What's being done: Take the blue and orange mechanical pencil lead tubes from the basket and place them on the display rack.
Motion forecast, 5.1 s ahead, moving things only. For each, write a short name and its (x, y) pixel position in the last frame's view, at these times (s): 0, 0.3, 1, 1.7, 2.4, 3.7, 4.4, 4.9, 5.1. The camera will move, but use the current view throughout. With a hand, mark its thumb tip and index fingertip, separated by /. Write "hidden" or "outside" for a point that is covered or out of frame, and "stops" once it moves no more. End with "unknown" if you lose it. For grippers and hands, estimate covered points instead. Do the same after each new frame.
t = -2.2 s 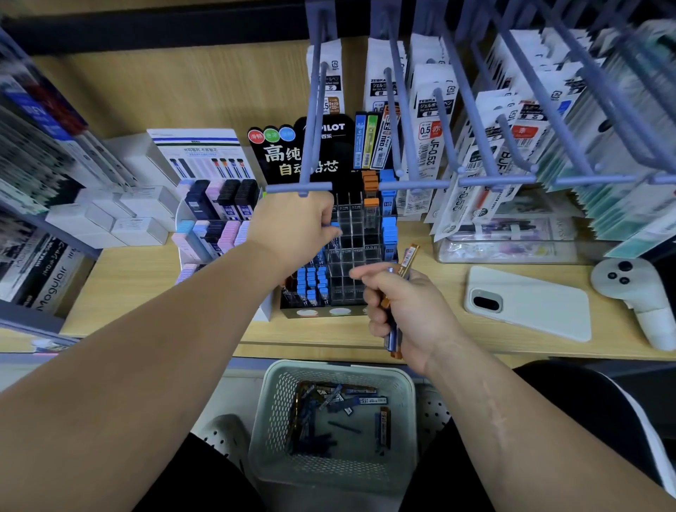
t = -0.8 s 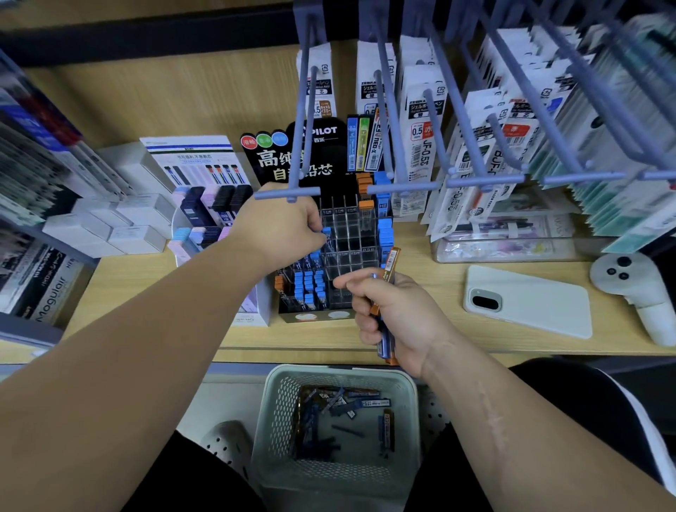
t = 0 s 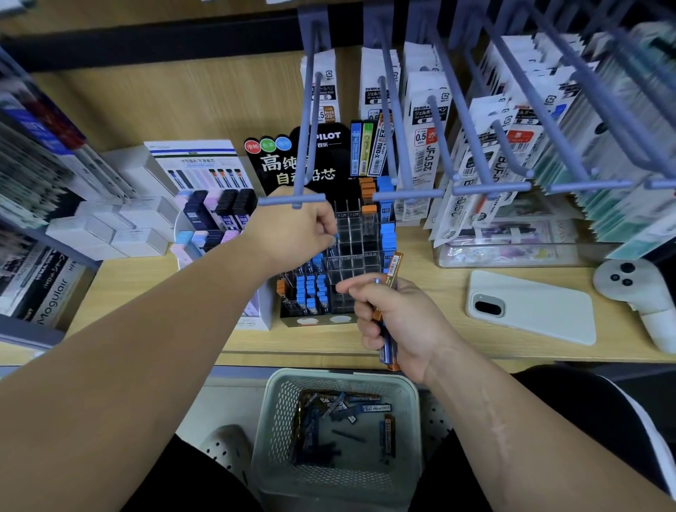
bunch of blue and orange lead tubes: (388, 322) (386, 323) (391, 304) (392, 311) (392, 320) (386, 321) (385, 322) (388, 325) (382, 332)
blue-capped lead tube: hidden hidden hidden (385, 275) (320, 238) (332, 234) (332, 241) stops
orange-capped lead tube: (390, 276) (388, 275) (433, 265) (424, 265) (407, 273) (401, 271) (400, 272) (390, 274) (373, 278)
left hand: (331, 235)/(331, 234) (335, 233)/(330, 226) (375, 304)/(373, 316) (366, 293)/(364, 296) (302, 231)/(299, 235) (331, 233)/(326, 232) (324, 264)/(320, 239) (317, 257)/(316, 240) (338, 243)/(333, 237)
right hand: (351, 295)/(335, 291) (345, 294)/(327, 288) (386, 255)/(375, 244) (380, 256)/(360, 253) (364, 265)/(348, 283) (358, 267)/(348, 282) (356, 270)/(349, 284) (345, 281)/(351, 290) (333, 292)/(345, 304)

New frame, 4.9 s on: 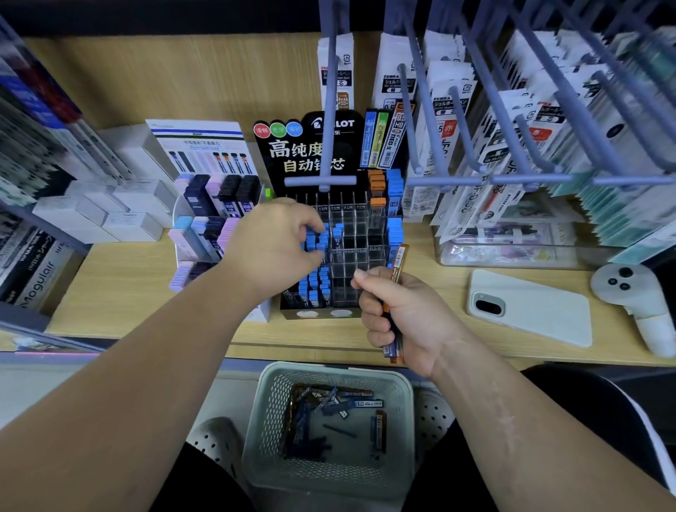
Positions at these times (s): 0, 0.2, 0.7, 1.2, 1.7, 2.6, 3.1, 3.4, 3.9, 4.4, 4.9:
bunch of blue and orange lead tubes: (393, 320) (388, 327) (393, 322) (358, 343) (353, 332) (372, 330) (365, 332) (357, 339) (372, 376) (381, 343) (384, 349)
orange-capped lead tube: (397, 268) (381, 272) (328, 294) (303, 330) (266, 302) (279, 285) (282, 279) stops
blue-capped lead tube: hidden hidden (394, 273) (357, 298) (353, 286) (373, 285) (364, 288) (349, 297) (343, 323) (325, 296) (332, 321)
left hand: (321, 249)/(322, 231) (346, 234)/(341, 228) (304, 291)/(294, 300) (294, 337)/(314, 306) (255, 296)/(259, 278) (277, 290)/(281, 283) (277, 294)/(269, 291) (276, 280)/(264, 271) (333, 304)/(336, 305) (298, 285)/(297, 284) (338, 315)/(336, 287)
right hand: (351, 274)/(356, 283) (339, 285)/(351, 297) (345, 287)/(346, 291) (310, 320)/(310, 322) (311, 309)/(304, 303) (328, 303)/(321, 297) (320, 305)/(316, 302) (301, 329)/(307, 323) (302, 368)/(316, 350) (345, 273)/(334, 297) (341, 288)/(350, 287)

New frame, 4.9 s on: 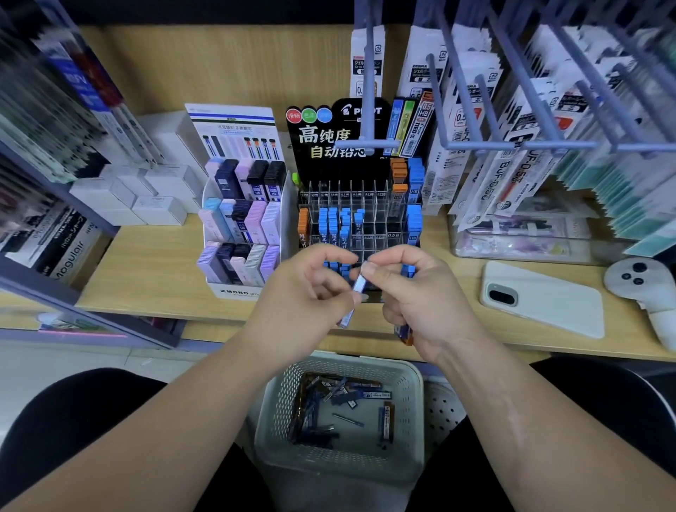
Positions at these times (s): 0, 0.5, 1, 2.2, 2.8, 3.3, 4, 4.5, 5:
bunch of blue and orange lead tubes: (404, 325) (412, 316) (413, 315) (409, 278) (409, 301) hidden hidden hidden hidden
blue-capped lead tube: (354, 297) (357, 241) (356, 216) stops
blue-capped lead tube: hidden hidden hidden hidden (405, 272) (410, 261) (427, 266) (423, 267) (410, 267)
left hand: (360, 291)/(359, 264) (356, 230)/(361, 217) (355, 209)/(358, 203) (402, 259)/(392, 274) (393, 292)/(390, 284) (386, 276)/(388, 268) (313, 299)/(303, 264) (319, 286)/(306, 254) (317, 289)/(305, 256)
right hand: (363, 266)/(372, 266) (390, 244)/(389, 252) (391, 239)/(388, 252) (412, 243)/(403, 220) (428, 230)/(421, 217) (426, 239)/(427, 246) (428, 265)/(433, 259) (429, 262)/(432, 256) (418, 262)/(421, 254)

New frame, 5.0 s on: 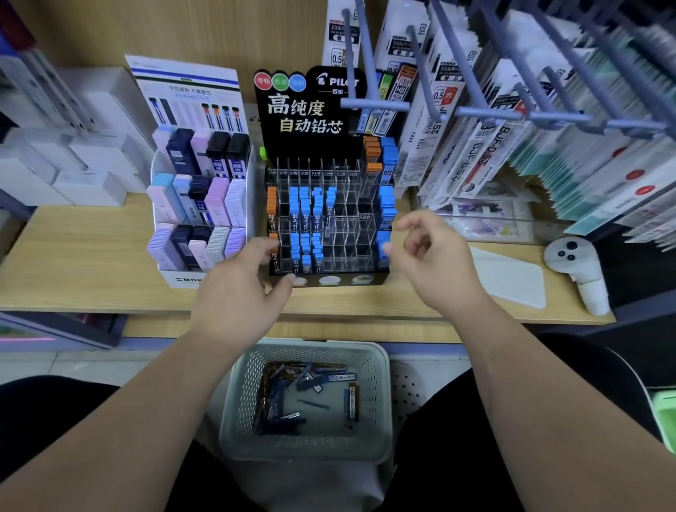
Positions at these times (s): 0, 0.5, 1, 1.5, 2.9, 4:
pale green plastic basket: (307, 399) (307, 399) (307, 399) (307, 399) (307, 399) (316, 387)
orange-capped lead tube: hidden (383, 248) (344, 272) (385, 194) (367, 172) hidden
left hand: (290, 273)/(276, 238) (363, 275)/(371, 285) (337, 243)/(352, 234) (268, 225)/(239, 196) (289, 259)/(252, 212) (228, 406)/(233, 405)
right hand: (391, 243)/(395, 235) (407, 188)/(379, 164) (350, 255)/(348, 261) (392, 178)/(396, 157) (310, 263)/(326, 267) (268, 429)/(305, 362)

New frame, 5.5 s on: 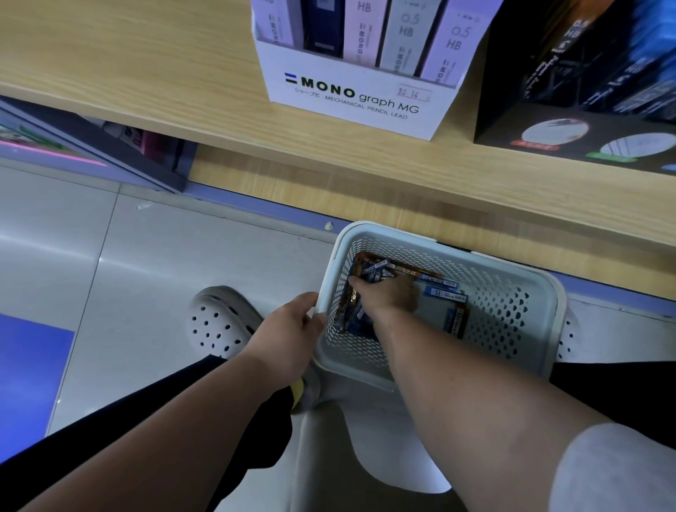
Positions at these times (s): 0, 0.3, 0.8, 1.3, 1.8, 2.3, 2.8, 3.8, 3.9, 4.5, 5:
right hand: (347, 274)/(394, 284) (350, 281)/(377, 287) (349, 280)/(376, 281) (348, 281)/(380, 275) (354, 279)/(376, 277) (365, 304)/(371, 300) (372, 308)/(374, 301) (349, 330)/(365, 315) (350, 329)/(367, 314) (349, 330)/(358, 327) (343, 333)/(349, 332)

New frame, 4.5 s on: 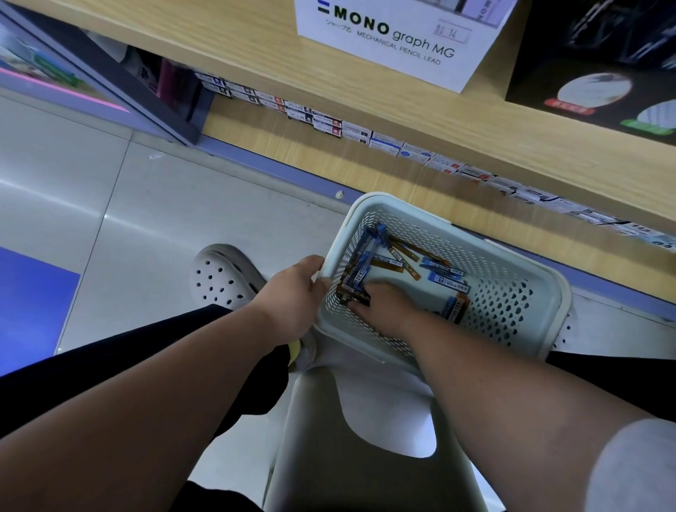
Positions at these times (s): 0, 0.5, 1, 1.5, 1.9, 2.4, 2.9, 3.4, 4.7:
pale green plastic basket: (441, 290) (442, 293) (440, 295) (438, 299) (440, 305) (431, 309) stops
handful of blue and orange lead tubes: hidden (368, 309) (381, 318) (385, 316) (403, 307) (507, 315) (573, 354) stops
few blue lead tubes: hidden hidden hidden hidden hidden (412, 316) (412, 316) (408, 331) (403, 338)
left hand: (327, 272)/(334, 266) (326, 273)/(335, 269) (329, 274)/(330, 276) (328, 275)/(329, 274) (328, 275)/(329, 276) (416, 285)/(414, 272) (425, 343)/(431, 307) (411, 326)/(415, 317) (415, 339)/(405, 334)
right hand: (349, 300)/(358, 299) (343, 301)/(349, 302) (351, 307)/(348, 298) (362, 311)/(365, 313) (377, 299)/(378, 300) (481, 302)/(475, 303) (542, 329)/(541, 330) (561, 340)/(550, 332) (562, 330)/(555, 328)

